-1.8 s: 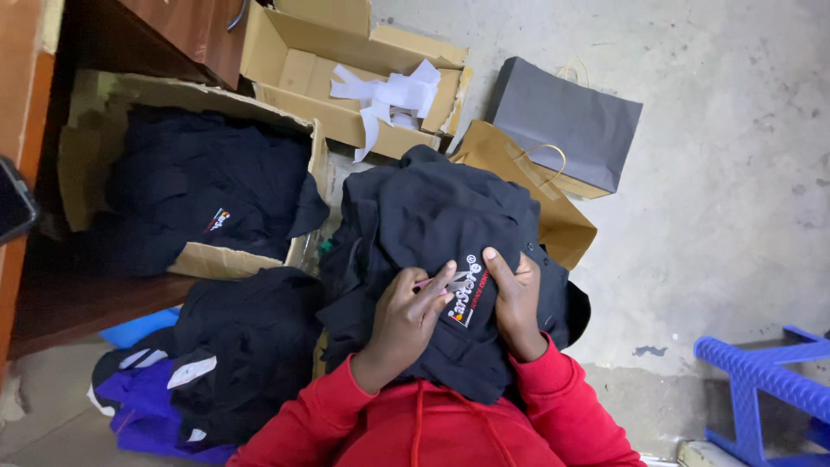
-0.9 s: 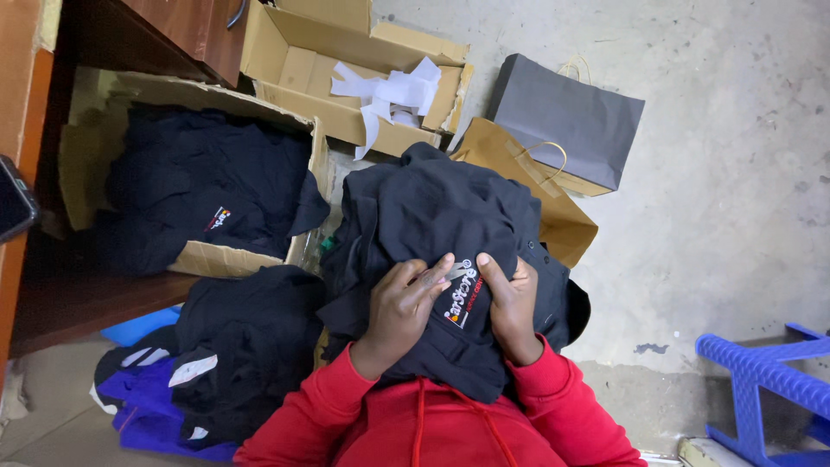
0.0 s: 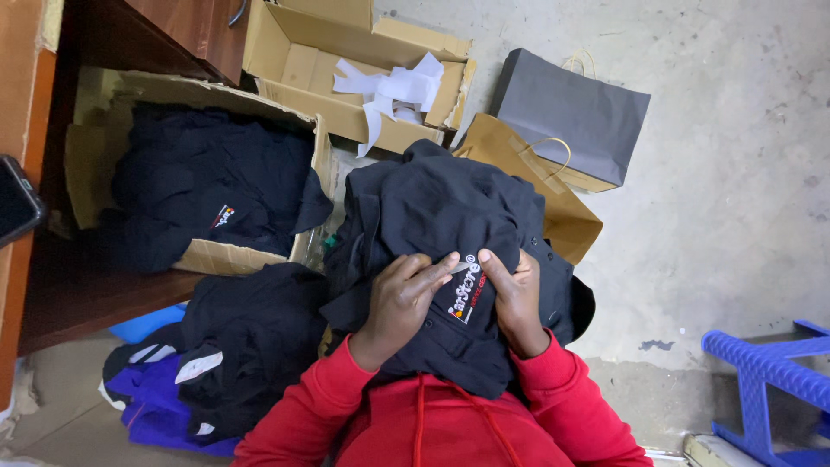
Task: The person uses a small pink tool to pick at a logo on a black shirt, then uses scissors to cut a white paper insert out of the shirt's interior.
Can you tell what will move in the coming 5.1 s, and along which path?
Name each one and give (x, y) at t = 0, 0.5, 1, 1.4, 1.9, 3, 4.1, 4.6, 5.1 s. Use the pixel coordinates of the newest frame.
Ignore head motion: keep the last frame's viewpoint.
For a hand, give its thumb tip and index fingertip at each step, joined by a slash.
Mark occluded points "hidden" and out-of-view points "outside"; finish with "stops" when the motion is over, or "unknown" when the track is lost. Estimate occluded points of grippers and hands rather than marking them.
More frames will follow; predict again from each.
small pink thread snips: (447, 271) (438, 266) (443, 285) (449, 285) (454, 285) (463, 349) (468, 331) (468, 329) (448, 310)
left hand: (451, 283)/(460, 263) (445, 281)/(445, 252) (453, 309)/(463, 289) (451, 302)/(462, 293) (457, 301)/(463, 287) (466, 364)/(475, 348) (474, 350)/(465, 327) (471, 347)/(464, 325) (451, 327)/(445, 314)
right hand: (487, 258)/(495, 276) (476, 274)/(477, 274) (493, 257)/(493, 273) (494, 257)/(491, 273) (490, 258)/(488, 275) (500, 281)/(495, 269) (507, 285)/(499, 303) (504, 285)/(491, 289) (505, 285)/(493, 273)

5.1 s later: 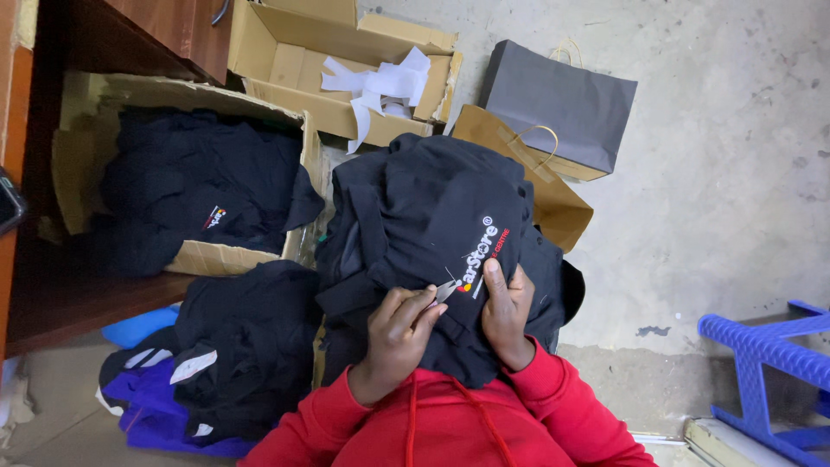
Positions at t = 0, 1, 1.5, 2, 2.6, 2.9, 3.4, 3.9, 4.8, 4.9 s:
black polo shirt with logo: (210, 193) (210, 193) (211, 199) (199, 192) (409, 239) (413, 242) stops
small pink thread snips: (438, 296) (305, 229) (236, 219) (174, 211) (449, 294) (386, 264) (427, 274) (442, 271) (438, 268) (435, 269)
left hand: (442, 313)/(435, 299) (317, 227)/(316, 217) (249, 223)/(242, 224) (197, 203)/(208, 198) (452, 299)/(468, 308) (390, 271)/(399, 248) (449, 290)/(424, 243) (447, 286)/(445, 257) (436, 279)/(435, 250) (435, 279)/(434, 248)
right hand: (494, 269)/(482, 258) (487, 259)/(531, 227) (424, 267)/(431, 219) (416, 249)/(408, 234) (496, 280)/(477, 267) (492, 264)/(483, 243) (485, 271)/(471, 252) (481, 265)/(465, 252) (484, 268)/(467, 257) (484, 271)/(467, 261)

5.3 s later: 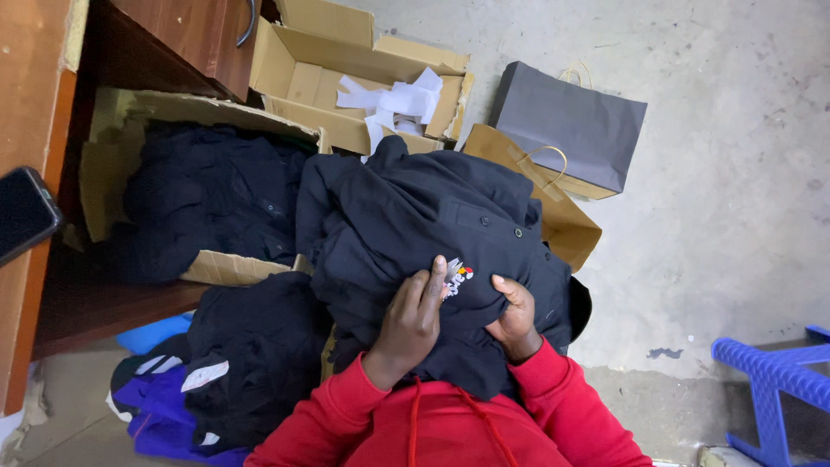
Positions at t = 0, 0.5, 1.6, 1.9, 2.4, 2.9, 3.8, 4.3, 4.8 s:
small pink thread snips: (446, 287) (438, 275) (443, 289) (443, 289) (435, 288) (426, 277) (420, 275) (416, 273) (414, 269)
left hand: (448, 294)/(446, 266) (437, 294)/(436, 264) (454, 311)/(437, 291) (451, 308)/(440, 289) (439, 305)/(426, 286) (432, 294)/(422, 270) (416, 296)/(428, 273) (414, 293)/(425, 272) (414, 286)/(426, 267)
right hand: (497, 285)/(479, 273) (499, 277)/(478, 266) (501, 280)/(478, 275) (506, 279)/(486, 274) (502, 269)/(475, 265) (486, 298)/(465, 270) (479, 284)/(473, 259) stops

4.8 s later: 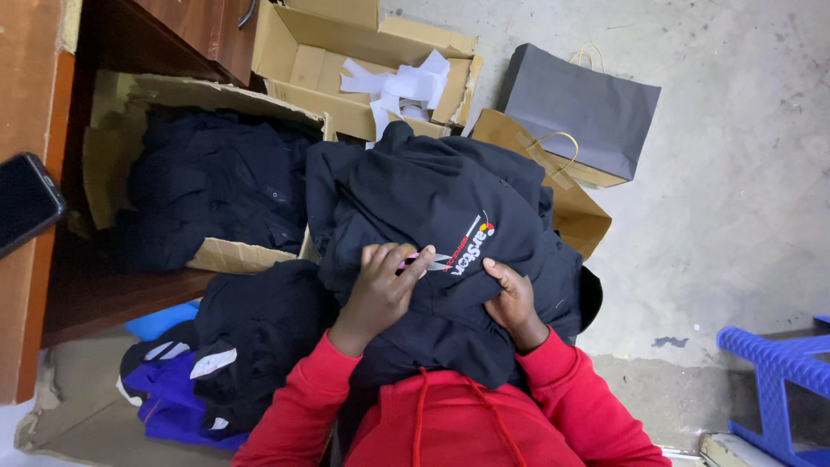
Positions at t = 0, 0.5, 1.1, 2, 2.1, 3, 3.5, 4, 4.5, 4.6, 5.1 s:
small pink thread snips: (423, 262) (422, 266) (427, 268) (431, 285) (453, 325) (425, 287) (429, 285) (434, 278) (431, 275) (440, 290) (236, 238)
left hand: (423, 279)/(435, 260) (419, 282)/(432, 263) (421, 282)/(436, 265) (438, 306)/(443, 278) (458, 338)/(460, 306) (437, 305)/(441, 279) (435, 301)/(448, 286) (441, 289)/(445, 269) (436, 295)/(439, 269) (451, 320)/(459, 294) (243, 246)/(259, 239)
right hand: (489, 276)/(486, 251) (502, 277)/(497, 254) (502, 279)/(500, 254) (485, 292)/(481, 275) (484, 293)/(476, 279) (459, 278)/(471, 246) (466, 279)/(479, 249) (464, 280)/(477, 252) (484, 296)/(476, 278) (491, 301)/(473, 288) (495, 294)/(476, 288)

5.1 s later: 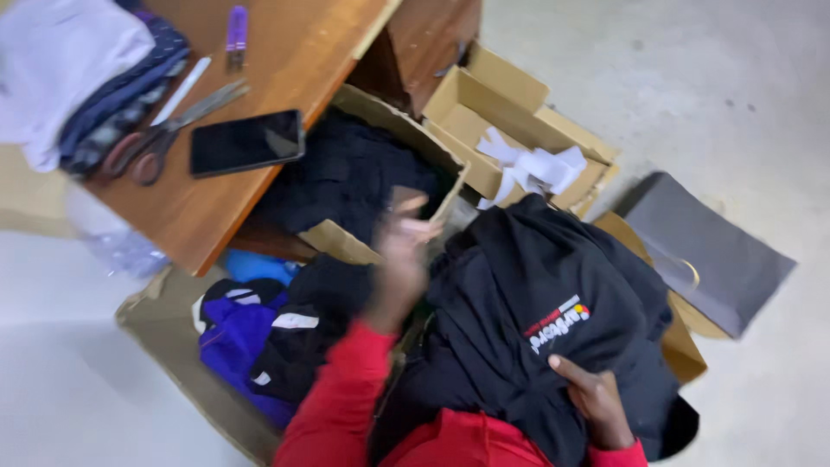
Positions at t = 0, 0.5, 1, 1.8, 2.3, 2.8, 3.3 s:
black polo shirt with logo: (538, 311) (575, 328) (558, 313) (564, 318) (554, 317) (553, 307) (556, 299)
small pink thread snips: (412, 223) (218, 192) (225, 212) stops
white backing paper: hidden hidden (583, 324) (577, 304) (631, 324) (599, 315) (627, 331)
left hand: (413, 232)/(424, 232) (229, 207)/(194, 190) (563, 331)/(566, 326) (538, 277)/(532, 281) (519, 314)/(517, 313) (562, 343)/(562, 303) (581, 389)/(624, 366)
right hand: (571, 381)/(556, 365) (652, 382)/(658, 368) (567, 398)/(577, 336) (599, 336)/(608, 336) (720, 333)/(710, 355) (633, 326)/(668, 332) (630, 333)/(639, 322)

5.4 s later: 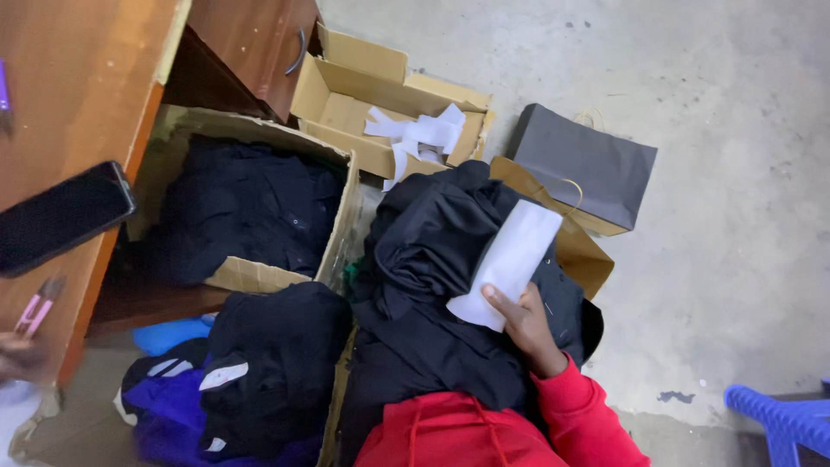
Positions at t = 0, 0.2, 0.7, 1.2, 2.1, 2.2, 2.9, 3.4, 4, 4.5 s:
large dark-handled scissors: hidden (257, 297) (425, 374) (450, 342) (460, 339) (459, 335) (463, 313) (430, 315) (409, 348) (429, 352)
white backing paper: (511, 265) (519, 257) (533, 252) (528, 265) (508, 299) (506, 296) (495, 296) (513, 297) (488, 331) (492, 331)
right hand: (481, 292)/(484, 297) (496, 285)/(489, 284) (515, 277)/(510, 263) (503, 296)/(504, 310) (487, 336)/(486, 316) (486, 337)/(484, 320) (473, 335)/(466, 318) (553, 305)/(514, 292) (505, 311)/(503, 298) (499, 323)/(506, 325)

